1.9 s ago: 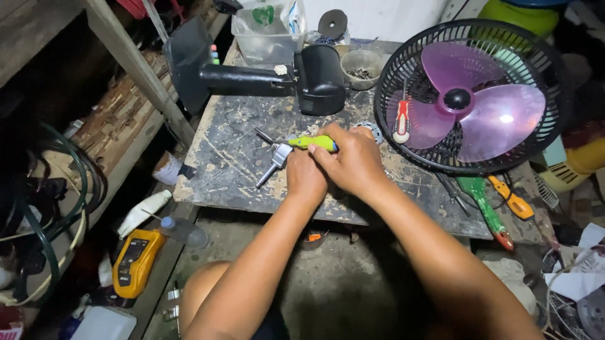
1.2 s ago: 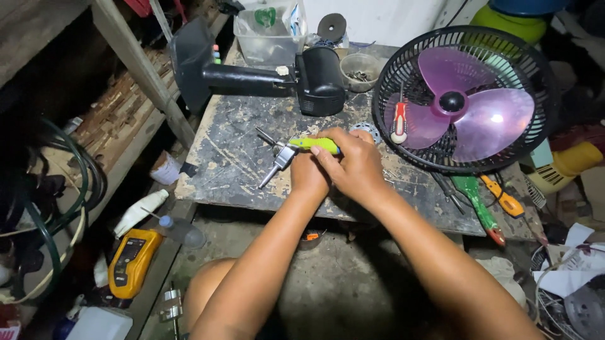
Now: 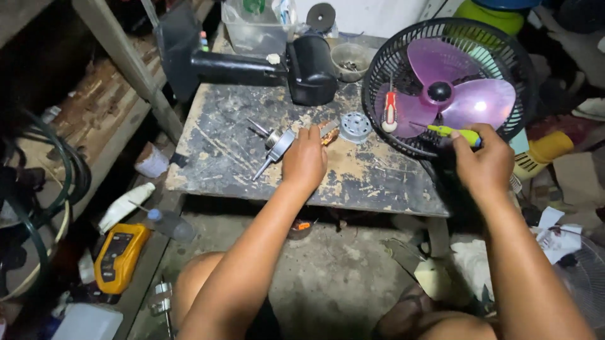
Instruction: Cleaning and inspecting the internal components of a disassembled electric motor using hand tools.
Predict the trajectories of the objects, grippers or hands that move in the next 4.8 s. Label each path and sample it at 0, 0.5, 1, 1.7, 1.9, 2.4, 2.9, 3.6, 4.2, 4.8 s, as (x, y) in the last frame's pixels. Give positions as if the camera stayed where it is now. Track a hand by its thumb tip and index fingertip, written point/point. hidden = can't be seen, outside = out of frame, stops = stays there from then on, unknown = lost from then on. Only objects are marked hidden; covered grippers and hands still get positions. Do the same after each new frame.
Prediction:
lime-green screwdriver: (450, 132) (401, 167) (370, 152) (359, 167) (359, 160) (356, 167) (362, 161) (368, 163) (368, 155) (370, 179)
copper-wound motor stator: (328, 133) (330, 135) (334, 143) stops
left hand: (322, 149)/(317, 134) (324, 147)/(317, 137) (328, 151)/(323, 144) (328, 155)/(320, 146) (327, 157)/(321, 146) (328, 166)/(323, 146) (328, 176)/(326, 148) (329, 178)/(325, 147) (326, 183)/(324, 147) (331, 187)/(329, 155)
right hand: (456, 135)/(463, 131) (408, 181)/(411, 166) (377, 165)/(383, 150) (369, 186)/(370, 172) (368, 181)/(369, 167) (368, 187)/(368, 175) (371, 182)/(372, 169) (376, 181)/(377, 169) (377, 175)/(380, 163) (384, 198)/(386, 188)

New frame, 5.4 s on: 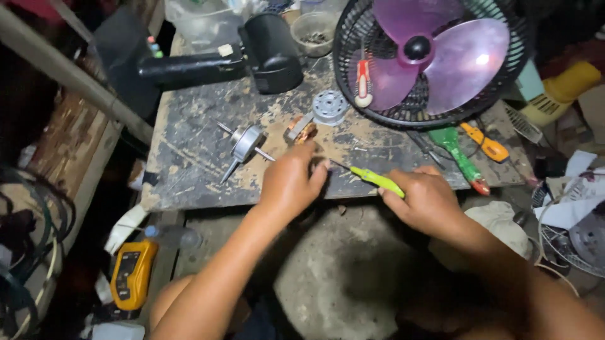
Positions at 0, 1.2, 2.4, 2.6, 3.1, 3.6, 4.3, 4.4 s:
lime-green screwdriver: (371, 177) (373, 154) (369, 131) (349, 135) (366, 162) stops
stars-and-stripes screwdriver: (363, 76) (304, 168) (260, 166) (296, 174) (305, 200) (321, 209) (330, 209) (328, 209)
left hand: (323, 168)/(317, 153) (303, 197)/(285, 196) (260, 204)/(266, 194) (294, 211)/(298, 203) (297, 226)/(294, 233) (308, 237)/(315, 245) (316, 234)/(320, 246) (315, 234)/(320, 243)
right hand: (383, 194)/(390, 188) (387, 173)/(392, 166) (377, 148)/(385, 141) (359, 156)/(366, 151) (376, 177)/(389, 174) (379, 183)/(392, 178) (377, 178)/(387, 175) (378, 181)/(385, 175)

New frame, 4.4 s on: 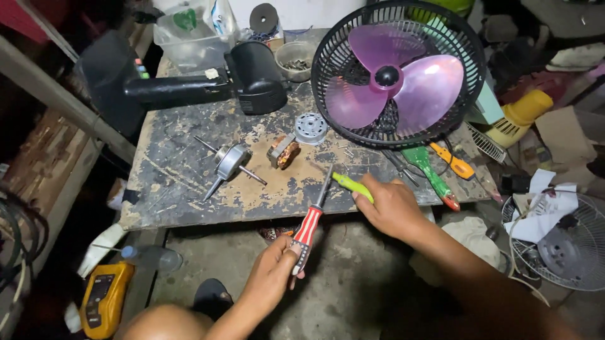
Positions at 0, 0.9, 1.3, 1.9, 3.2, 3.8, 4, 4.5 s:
lime-green screwdriver: (347, 182) (354, 178) (356, 174) (351, 184) (349, 186) (368, 163) (367, 175) (432, 147)
stars-and-stripes screwdriver: (310, 223) (300, 215) (310, 231) (313, 240) (305, 231) (286, 220) (288, 220) (295, 214)
left hand: (297, 247)/(302, 257) (287, 242)/(298, 244) (296, 258)/(289, 256) (301, 263)/(288, 258) (290, 256)/(278, 244) (271, 239)/(259, 240) (271, 246)/(261, 245) (277, 238)/(270, 240)
right hand: (357, 196)/(364, 191) (364, 192)/(371, 189) (366, 189)/(372, 186) (360, 199)/(366, 187) (357, 202)/(367, 192) (376, 186)/(384, 176) (376, 194)/(381, 182) (432, 176)/(438, 164)

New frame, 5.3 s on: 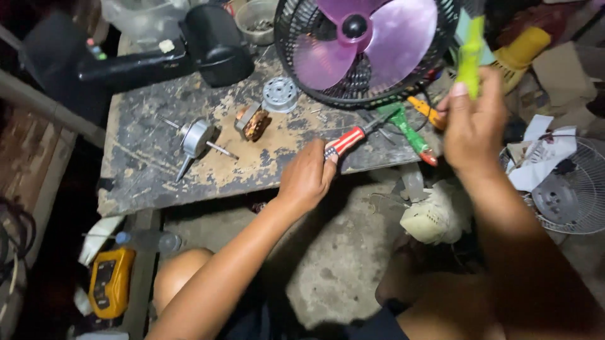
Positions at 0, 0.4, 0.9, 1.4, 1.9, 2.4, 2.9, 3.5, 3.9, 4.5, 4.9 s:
lime-green screwdriver: (472, 49) (410, 95) (324, 108) (309, 104) (305, 108) (306, 109) (302, 112) (291, 129) (288, 132) (286, 130) (288, 140)
stars-and-stripes screwdriver: (348, 140) (352, 125) (327, 136) (292, 137) stops
left hand: (333, 158)/(324, 158) (338, 148)/(328, 138) (326, 156)/(314, 131) (273, 166)/(266, 150) (244, 171)/(237, 151) (238, 181)/(227, 160) (237, 184)/(227, 162) (238, 178)/(227, 157) (238, 174)/(228, 142) (245, 169)/(231, 135) (242, 167)/(234, 133)
right hand: (458, 84)/(460, 77) (410, 120)/(416, 114) (333, 127)/(337, 113) (317, 121)/(322, 110) (312, 123)/(321, 116) (314, 125)/(322, 117) (308, 129)/(317, 118) (303, 145)/(306, 133) (301, 151)/(303, 138) (300, 148)/(299, 135) (303, 156)/(300, 144)

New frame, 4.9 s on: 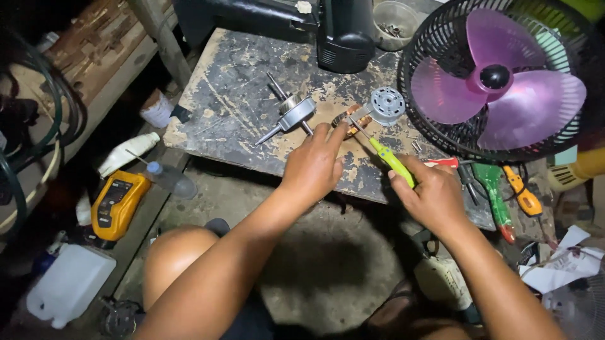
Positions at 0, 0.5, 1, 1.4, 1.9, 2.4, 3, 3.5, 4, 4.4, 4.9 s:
lime-green screwdriver: (387, 155) (389, 152) (416, 136) (416, 135) (390, 155) (350, 152) (327, 139) (401, 144) (354, 151) (325, 149) (324, 150)
left hand: (335, 162)/(344, 125) (335, 163)/(345, 124) (337, 161)/(348, 121) (339, 161)/(350, 121) (340, 160)/(350, 121) (320, 136)/(316, 111) (300, 144)/(289, 115) (298, 153)/(288, 115) (305, 159)/(293, 112) (306, 163)/(288, 115) (296, 138)/(292, 124)
right hand: (396, 178)/(397, 164) (399, 175)/(401, 162) (420, 159)/(425, 151) (420, 161)/(426, 147) (396, 180)/(398, 164) (358, 181)/(363, 168) (332, 162)/(338, 152) (398, 163)/(409, 164) (359, 174)/(365, 165) (331, 173)/(336, 160) (330, 174)/(335, 164)

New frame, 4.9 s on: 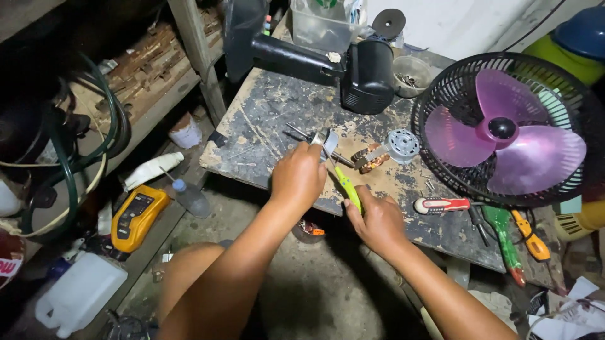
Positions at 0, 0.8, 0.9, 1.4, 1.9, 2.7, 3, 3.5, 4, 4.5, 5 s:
lime-green screwdriver: (344, 182) (347, 182) (347, 183) (343, 183) (343, 183) (342, 184) (346, 193) (348, 182) (348, 179) (352, 169) (385, 183)
left hand: (320, 169)/(317, 156) (316, 157)/(319, 155) (314, 157)/(318, 155) (311, 160)/(314, 157) (312, 164)/(314, 155) (315, 161)/(314, 155) (314, 161)/(313, 157) (318, 162)/(314, 157) (319, 161)/(315, 155) (314, 161)/(315, 156) (312, 161)/(315, 156)
right hand: (349, 205)/(353, 196) (351, 206)/(355, 196) (350, 204)/(354, 195) (347, 205)/(353, 197) (345, 205)/(351, 196) (346, 206)/(353, 198) (348, 212)/(357, 209) (349, 203)/(357, 199) (350, 199)/(356, 189) (352, 192)/(357, 181) (390, 209)/(394, 195)

